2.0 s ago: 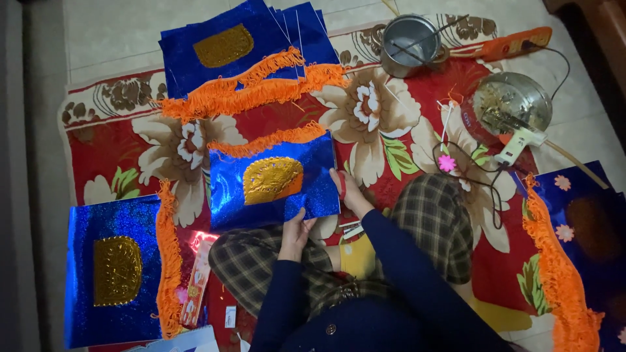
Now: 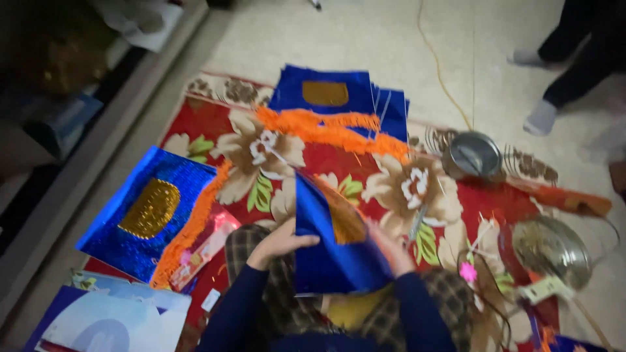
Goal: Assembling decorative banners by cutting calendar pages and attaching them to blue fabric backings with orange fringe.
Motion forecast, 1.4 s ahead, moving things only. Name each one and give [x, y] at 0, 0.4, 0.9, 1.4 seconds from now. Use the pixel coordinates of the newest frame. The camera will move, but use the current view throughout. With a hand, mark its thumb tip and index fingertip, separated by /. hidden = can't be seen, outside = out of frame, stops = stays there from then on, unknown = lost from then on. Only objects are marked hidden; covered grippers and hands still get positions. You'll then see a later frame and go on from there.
blue foil banner with gold emblem and orange fringe: [337, 237] [323, 216] [340, 71] [340, 86]
left hand: [318, 243]/[320, 227] [258, 203]/[275, 205] [266, 195]/[282, 189] [286, 177]/[301, 175]
right hand: [396, 229]/[381, 217] [380, 218]/[376, 213] [354, 67]/[352, 74] [335, 101]/[335, 105]

